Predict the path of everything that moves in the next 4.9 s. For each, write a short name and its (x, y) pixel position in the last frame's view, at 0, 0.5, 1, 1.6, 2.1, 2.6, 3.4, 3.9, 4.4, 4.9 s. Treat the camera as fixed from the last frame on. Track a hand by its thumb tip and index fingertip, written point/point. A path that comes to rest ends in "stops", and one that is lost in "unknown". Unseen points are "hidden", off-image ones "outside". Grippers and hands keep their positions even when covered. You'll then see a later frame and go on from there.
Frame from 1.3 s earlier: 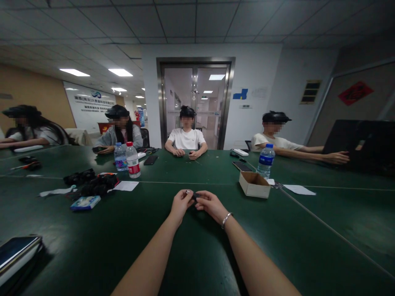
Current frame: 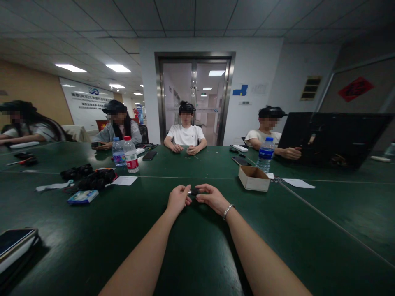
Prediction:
left hand: (191, 186)/(190, 192) (191, 187)/(189, 191) (193, 189)/(191, 190) (191, 185)/(189, 197) (196, 193)/(193, 186) (193, 188)/(192, 185) (193, 192)/(190, 184) (192, 192)/(192, 185) (191, 189)/(194, 188) (192, 189)/(195, 189)
right hand: (197, 198)/(197, 188) (196, 193)/(197, 190) (197, 189)/(198, 190) (198, 193)/(197, 188) (199, 186)/(200, 191) (199, 187)/(199, 191) (198, 189)/(199, 190) stops

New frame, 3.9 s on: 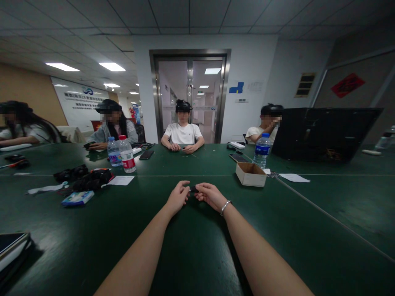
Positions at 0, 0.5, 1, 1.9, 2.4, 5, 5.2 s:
left hand: (190, 189)/(189, 183) (189, 186)/(191, 186) (189, 186)/(192, 186) (191, 186)/(189, 191) (191, 186)/(190, 191) (215, 181)/(223, 177) (188, 186)/(191, 180)

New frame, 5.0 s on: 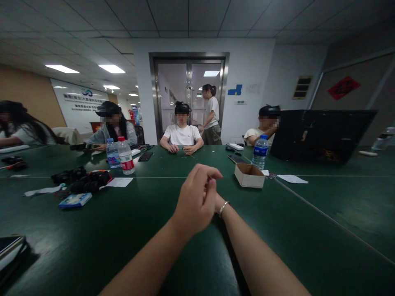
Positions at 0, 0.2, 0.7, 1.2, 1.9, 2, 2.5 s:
left hand: (212, 182)/(221, 179) (186, 188)/(189, 181) (184, 188)/(184, 194) (183, 187)/(184, 197) (182, 187)/(185, 187) (184, 190)/(185, 185) (186, 192)/(187, 190)

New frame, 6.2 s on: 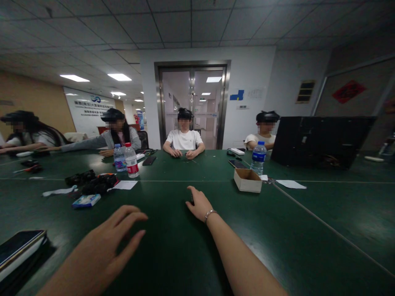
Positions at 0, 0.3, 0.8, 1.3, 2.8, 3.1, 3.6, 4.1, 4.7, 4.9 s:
left hand: (139, 237)/(143, 220) (191, 197)/(193, 190) (190, 197)/(191, 194) (188, 196)/(188, 192) (187, 193)/(187, 195) (187, 192)/(187, 196) (187, 191)/(187, 196) (189, 194)/(188, 192) stops
right hand: (187, 204)/(187, 188) (191, 205)/(191, 197) (188, 204)/(190, 199) (192, 196)/(190, 192) (193, 195)/(192, 191) (192, 195)/(192, 191) (193, 198)/(192, 190) (193, 192)/(193, 194) (192, 195)/(192, 192) (193, 192)/(193, 195)

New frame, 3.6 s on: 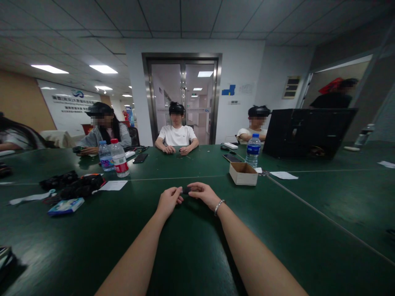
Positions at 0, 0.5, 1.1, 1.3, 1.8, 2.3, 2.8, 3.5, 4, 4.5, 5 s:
left hand: (183, 187)/(183, 193) (184, 191)/(184, 188) (184, 191)/(183, 190) (186, 194)/(184, 188) (182, 188)/(182, 190) (182, 186)/(181, 195) (186, 194)/(182, 188) (182, 187)/(183, 193) (186, 192)/(183, 188) (183, 187)/(181, 185) (181, 187)/(182, 186)

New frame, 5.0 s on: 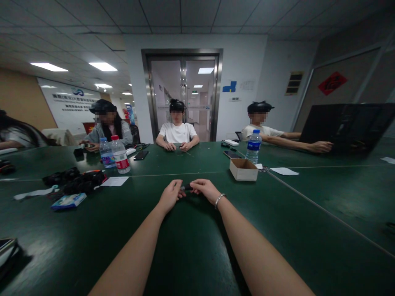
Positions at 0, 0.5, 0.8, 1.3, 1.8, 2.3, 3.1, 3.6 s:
left hand: (181, 183)/(182, 182) (184, 193)/(181, 178) (185, 189)/(182, 179) (182, 192)/(182, 181) (180, 184)/(184, 183) (182, 184)/(185, 184) (183, 184)/(186, 185) (185, 189)/(184, 182)

